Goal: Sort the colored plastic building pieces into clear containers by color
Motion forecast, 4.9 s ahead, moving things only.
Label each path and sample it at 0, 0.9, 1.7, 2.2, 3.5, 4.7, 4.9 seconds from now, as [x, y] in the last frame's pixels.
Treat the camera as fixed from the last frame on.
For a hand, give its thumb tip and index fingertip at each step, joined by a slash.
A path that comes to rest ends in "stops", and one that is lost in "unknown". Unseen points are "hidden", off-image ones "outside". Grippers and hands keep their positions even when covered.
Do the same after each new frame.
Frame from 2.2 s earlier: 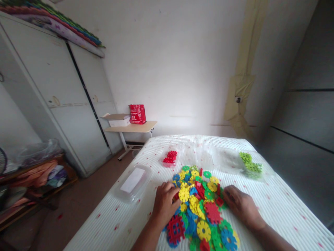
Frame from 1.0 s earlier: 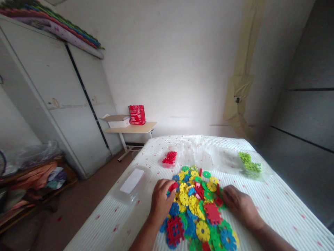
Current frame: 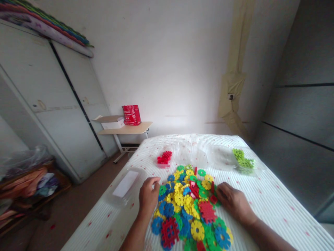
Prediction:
right hand: [216, 191]/[219, 197] [193, 193]/[188, 182] [195, 190]/[192, 191] [183, 167]/[184, 168] [206, 184]/[200, 183] [207, 191]/[202, 188] [204, 189]/[199, 183]

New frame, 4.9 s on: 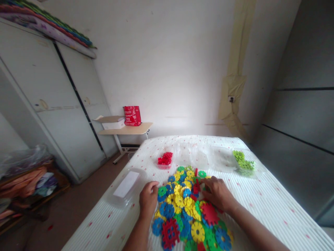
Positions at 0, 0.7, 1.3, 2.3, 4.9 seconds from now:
right hand: [205, 190]/[200, 184] [207, 188]/[196, 177] [200, 189]/[193, 184] [208, 190]/[200, 180] unknown

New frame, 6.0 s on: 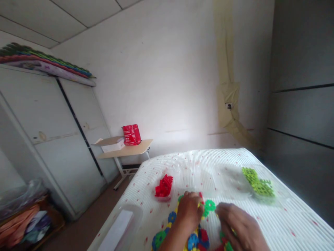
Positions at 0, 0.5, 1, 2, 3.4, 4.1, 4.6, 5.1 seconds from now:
thin red building piece: [201, 197] [200, 197] [179, 187] hidden hidden hidden hidden hidden
lime green building piece: [191, 201] [191, 201] [191, 201] [191, 201] [212, 206] hidden hidden hidden
left hand: [203, 209]/[205, 206] [207, 215]/[205, 205] [179, 192]/[179, 187] [175, 233]/[176, 221] unknown
right hand: [224, 222]/[215, 214] [243, 204]/[236, 198] [245, 203]/[238, 196] [205, 212]/[196, 210] [216, 209]/[214, 207] [267, 176]/[268, 174] [258, 238]/[247, 230] [261, 238]/[261, 244]

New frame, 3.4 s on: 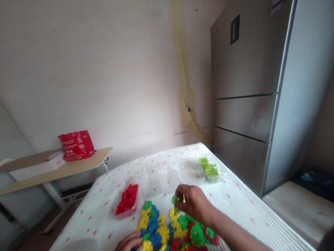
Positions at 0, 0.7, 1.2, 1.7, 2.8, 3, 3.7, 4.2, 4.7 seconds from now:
narrow red building piece: hidden [205, 214] [205, 214] [207, 210] [140, 202] hidden hidden hidden hidden
right hand: [180, 202]/[178, 200] [214, 161]/[214, 160] [210, 212]/[203, 209] [212, 211]/[212, 216] [142, 208]/[142, 206] [130, 197]/[131, 190] [194, 223]/[192, 234] [202, 220]/[201, 225] [192, 236]/[189, 241]

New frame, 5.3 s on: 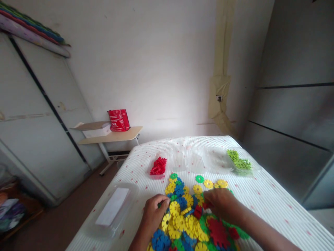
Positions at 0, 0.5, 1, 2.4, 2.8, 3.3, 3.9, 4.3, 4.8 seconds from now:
red toothed ring: [206, 205] [164, 159] hidden hidden hidden hidden hidden hidden hidden
small red square piece: [198, 212] [198, 212] [198, 212] [182, 203] [168, 196] [156, 164] hidden hidden hidden
left hand: [169, 199]/[171, 202] [167, 199]/[170, 202] [169, 200]/[172, 202] [183, 209]/[183, 206] [170, 199]/[169, 199] [157, 163]/[156, 162] [179, 207]/[190, 207] [188, 215]/[195, 219] [186, 215]/[192, 218]
right hand: [213, 202]/[210, 204] [163, 164]/[164, 159] [198, 185]/[194, 188] [189, 211]/[182, 207] [202, 208]/[192, 199] [241, 211]/[235, 214] [237, 212]/[232, 215] [236, 211]/[233, 216] [235, 210]/[232, 216]

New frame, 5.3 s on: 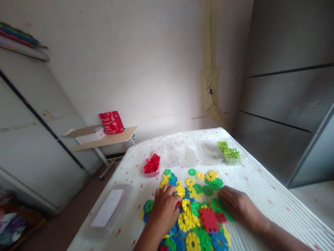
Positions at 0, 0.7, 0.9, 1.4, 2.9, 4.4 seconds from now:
red toothed ring: [178, 204] [163, 191] [169, 194] [160, 183] hidden hidden
large red square plate: [210, 220] [210, 220] [210, 220] [210, 220] [202, 209] hidden
yellow snowflake disc: hidden [167, 182] [179, 191] [179, 191] hidden hidden
left hand: [176, 205]/[182, 204] [162, 188]/[164, 185] [166, 194]/[172, 188] [157, 180]/[157, 175] [182, 216]/[188, 205] [169, 205]/[175, 203]
right hand: [222, 197]/[220, 202] [222, 197]/[220, 202] [222, 197]/[221, 203] [222, 197]/[221, 203] [206, 218]/[205, 213] [180, 245]/[184, 246]

